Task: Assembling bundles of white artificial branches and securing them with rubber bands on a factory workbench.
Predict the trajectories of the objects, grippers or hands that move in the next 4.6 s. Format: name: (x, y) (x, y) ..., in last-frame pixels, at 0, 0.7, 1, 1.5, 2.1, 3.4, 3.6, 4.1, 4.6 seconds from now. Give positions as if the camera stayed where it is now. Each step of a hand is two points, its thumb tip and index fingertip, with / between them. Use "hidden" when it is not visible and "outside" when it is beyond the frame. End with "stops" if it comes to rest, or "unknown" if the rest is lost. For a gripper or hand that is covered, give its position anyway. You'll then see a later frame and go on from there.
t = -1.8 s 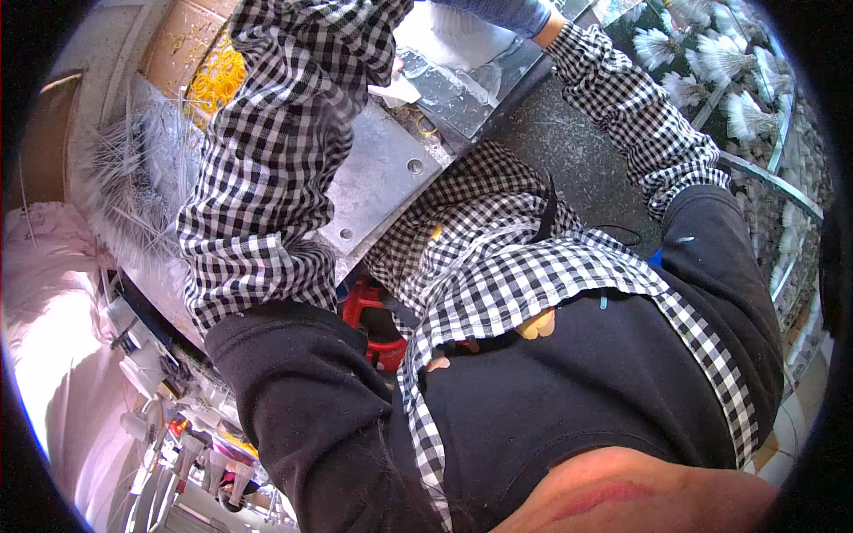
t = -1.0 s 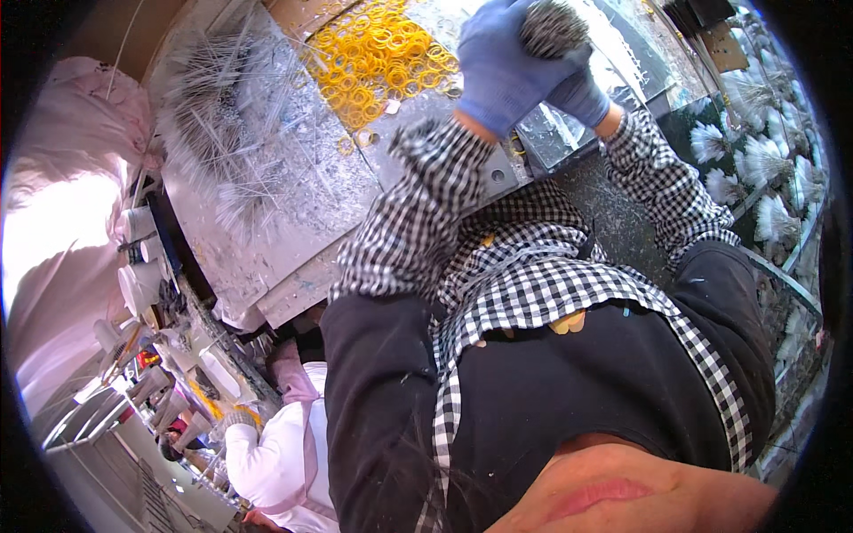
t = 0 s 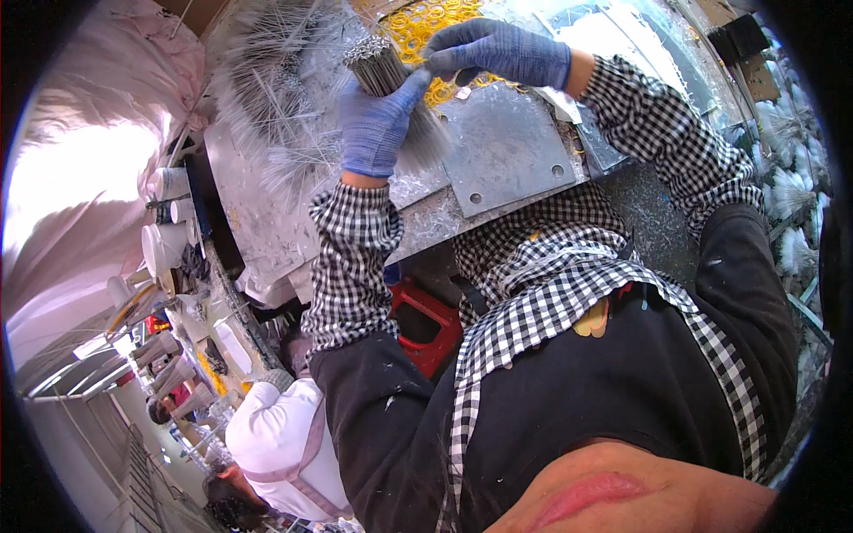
bundle of white-tipped wire branches: (397, 104) (454, 131) (466, 141) (504, 170) (473, 127) (414, 182) (425, 181) (446, 186) (463, 174)
yellow rubber band: hidden hidden hidden hidden hidden (347, 169) (366, 173) (403, 136) (423, 114)
left hand: (420, 77)/(409, 73) (492, 128)/(480, 110) (509, 128)/(496, 115) (523, 142)/(515, 116) (474, 131)/(496, 122) (356, 186)/(395, 140) (362, 183)/(400, 153) (401, 149)/(429, 145) (451, 154)/(460, 139)
right hand: (440, 72)/(433, 67) (446, 82)/(435, 34) (446, 106)/(409, 59) (467, 126)/(420, 96) (584, 77)/(583, 37) (553, 153)/(545, 139) (553, 135)/(544, 119) (478, 158)/(468, 151) (495, 176)/(484, 159)

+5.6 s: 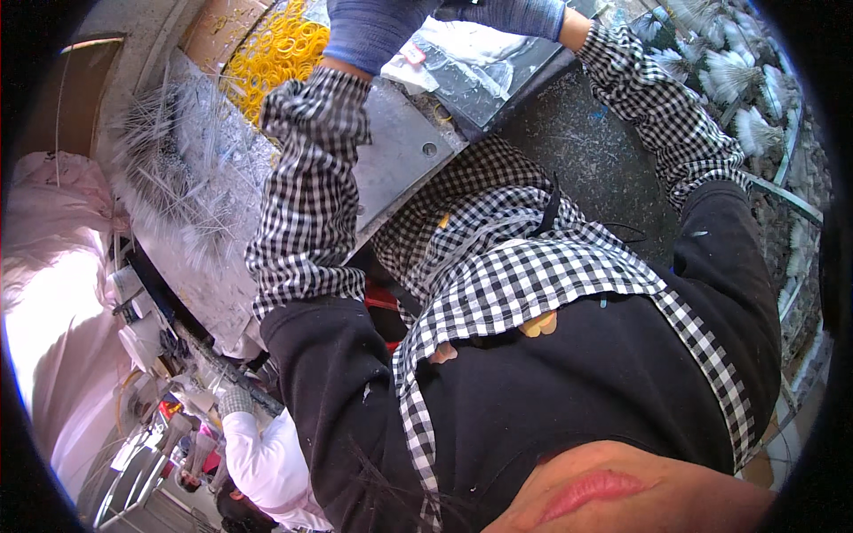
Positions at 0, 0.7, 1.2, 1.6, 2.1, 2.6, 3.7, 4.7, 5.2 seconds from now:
bundle of white-tipped wire branches: hidden (458, 0) (417, 78) (168, 164) (107, 168) hidden hidden hidden hidden
bunch of white branches with looped wire stems: hidden hidden hidden hidden hidden hidden (176, 171) (199, 233) (227, 236)
yellow rubber band: hidden outside (231, 62) (122, 176) hidden hidden hidden hidden hidden
left hand: outside outside (348, 64)/(386, 43) (148, 149)/(135, 146) (72, 160)/(73, 165) unknown
right hand: (445, 18)/(444, 11) (451, 11)/outside outside unknown

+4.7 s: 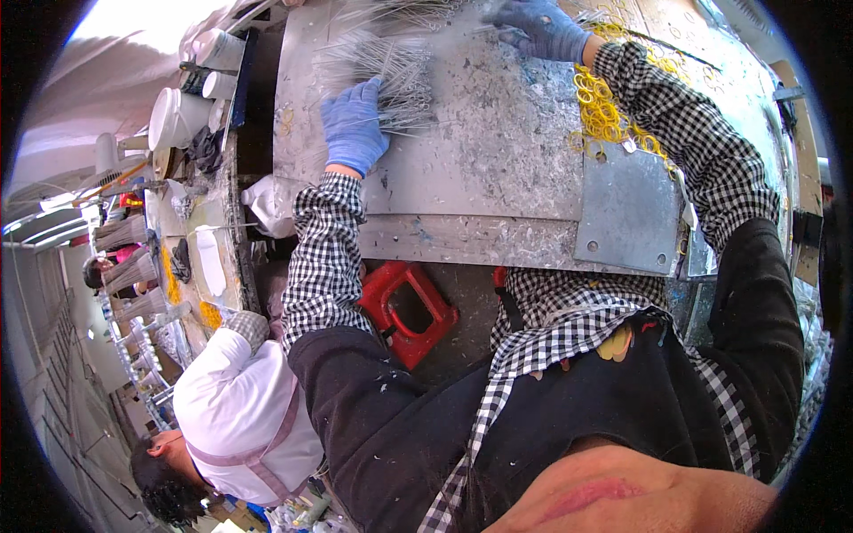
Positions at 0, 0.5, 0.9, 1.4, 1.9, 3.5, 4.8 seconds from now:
bunch of white branches with looped wire stems: (380, 87) (409, 119) (432, 152) (447, 151) (442, 93) (539, 105) (540, 101)
left hand: (384, 128)/(376, 87) (426, 139)/(411, 99) (434, 179)/(426, 141) (444, 166)/(449, 133) (448, 120)/(454, 92) (571, 152)/(570, 106) (514, 60)/(530, 53)
right hand: (500, 38)/(486, 24) (396, 92)/(383, 78) (416, 59)/(399, 56) (492, 129)/(490, 118) (621, 106)/(611, 115) unknown

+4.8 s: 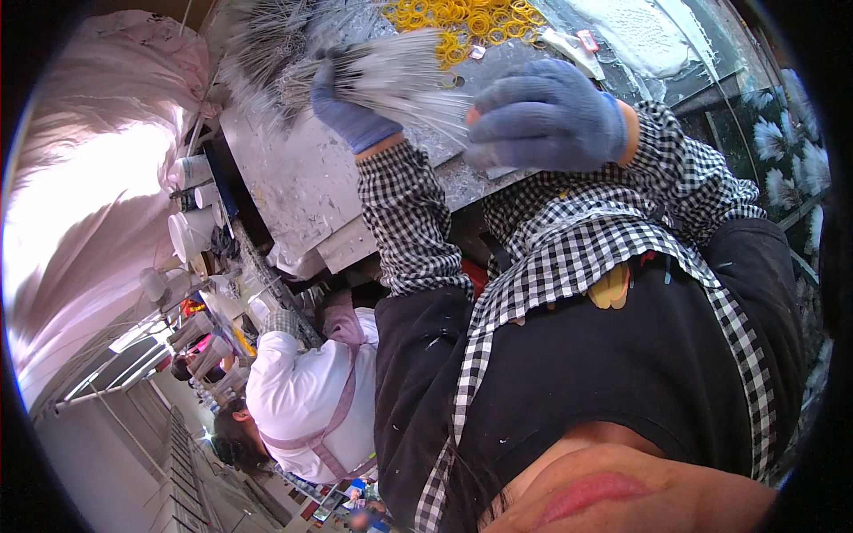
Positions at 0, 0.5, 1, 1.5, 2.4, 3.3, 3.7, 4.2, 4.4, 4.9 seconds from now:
bunch of white branches with looped wire stems: (373, 80) (348, 146) (421, 187) (439, 173) (461, 164) (401, 96) (406, 88) (396, 140) (402, 131) (501, 130)
single white wire branch: hidden (475, 144) (455, 91) (433, 87) outside hidden hidden hidden hidden hidden
left hand: (329, 72)/(334, 57) (254, 139)/(249, 134) (354, 236)/(367, 219) (428, 195)/(451, 142) (463, 189)/(500, 120) (437, 107)/(404, 86) (428, 106)/(388, 82) (384, 110)/(385, 94) (379, 98)/(389, 78) (534, 131)/(466, 87)
right hand: (514, 151)/(485, 143) (478, 103)/(453, 123) outside/(368, 18) (401, 85)/(395, 70) outside (518, 65)/(477, 63) (449, 77)/(444, 60) (497, 17)/outside (486, 107)/(471, 89) (448, 123)/(450, 90)

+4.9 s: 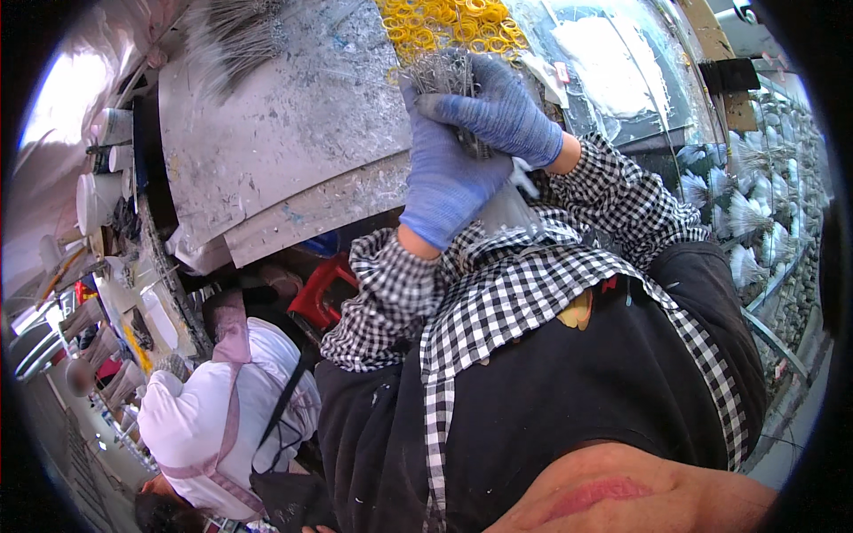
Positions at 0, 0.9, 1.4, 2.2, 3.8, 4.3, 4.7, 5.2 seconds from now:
bunch of white branches with looped wire stems: (473, 133) (424, 151) (433, 133) (413, 90) (468, 118) (505, 148) (519, 150) (490, 169)
left hand: (506, 141)/(451, 82) (414, 111)/(423, 95) (427, 100)/(429, 82) (455, 84)/(451, 64) (473, 145)/(464, 81) (501, 151)/(492, 96) (512, 210)/(492, 151) (510, 220)/(492, 198)
right hand: (425, 111)/(429, 82) (461, 132)/(462, 114) (463, 117)/(459, 107) (616, 73)/(612, 66) (470, 147)/(471, 85) (502, 149)/(497, 99) (516, 221)/(515, 149) (494, 223)/(489, 182)

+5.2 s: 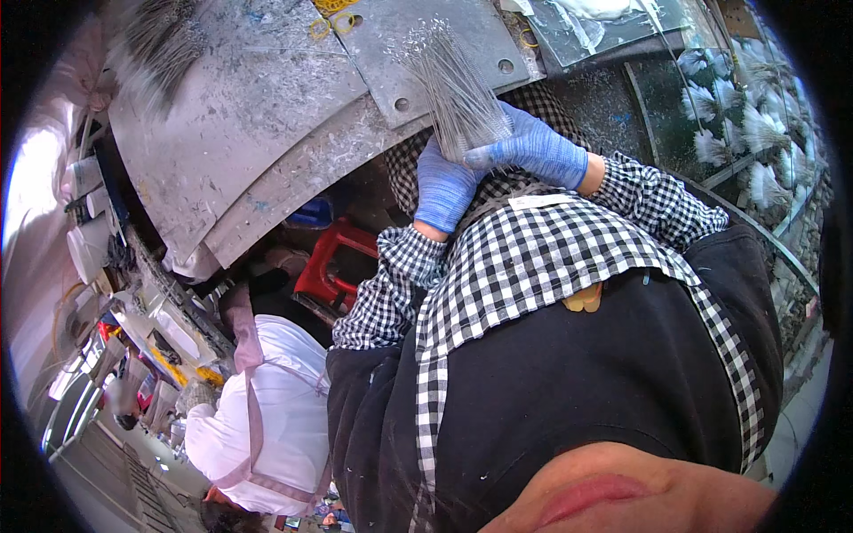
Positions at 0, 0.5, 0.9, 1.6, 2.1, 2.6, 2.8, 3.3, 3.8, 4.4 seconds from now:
bunch of white branches with looped wire stems: (460, 100) (459, 96) (430, 97) (427, 108) (445, 71) (449, 74) (429, 77) (437, 79) (437, 104) (391, 169)
left hand: (495, 153)/(471, 132) (481, 159)/(467, 146) (396, 187)/(384, 163) (467, 151)/(451, 133) (418, 140)/(413, 137) (408, 156)/(393, 147) (425, 118)/(421, 109) (426, 153)/(416, 135) (515, 175)/(493, 135) (387, 167)/(354, 84)
right hand: (472, 161)/(462, 115) (490, 154)/(474, 121) (494, 146)/(473, 112) (479, 159)/(466, 116) (531, 113)/(518, 88) (531, 115)/(525, 90) (458, 149)/(451, 130) (515, 144)/(500, 118) (458, 179)/(448, 118) (458, 232)/(418, 199)

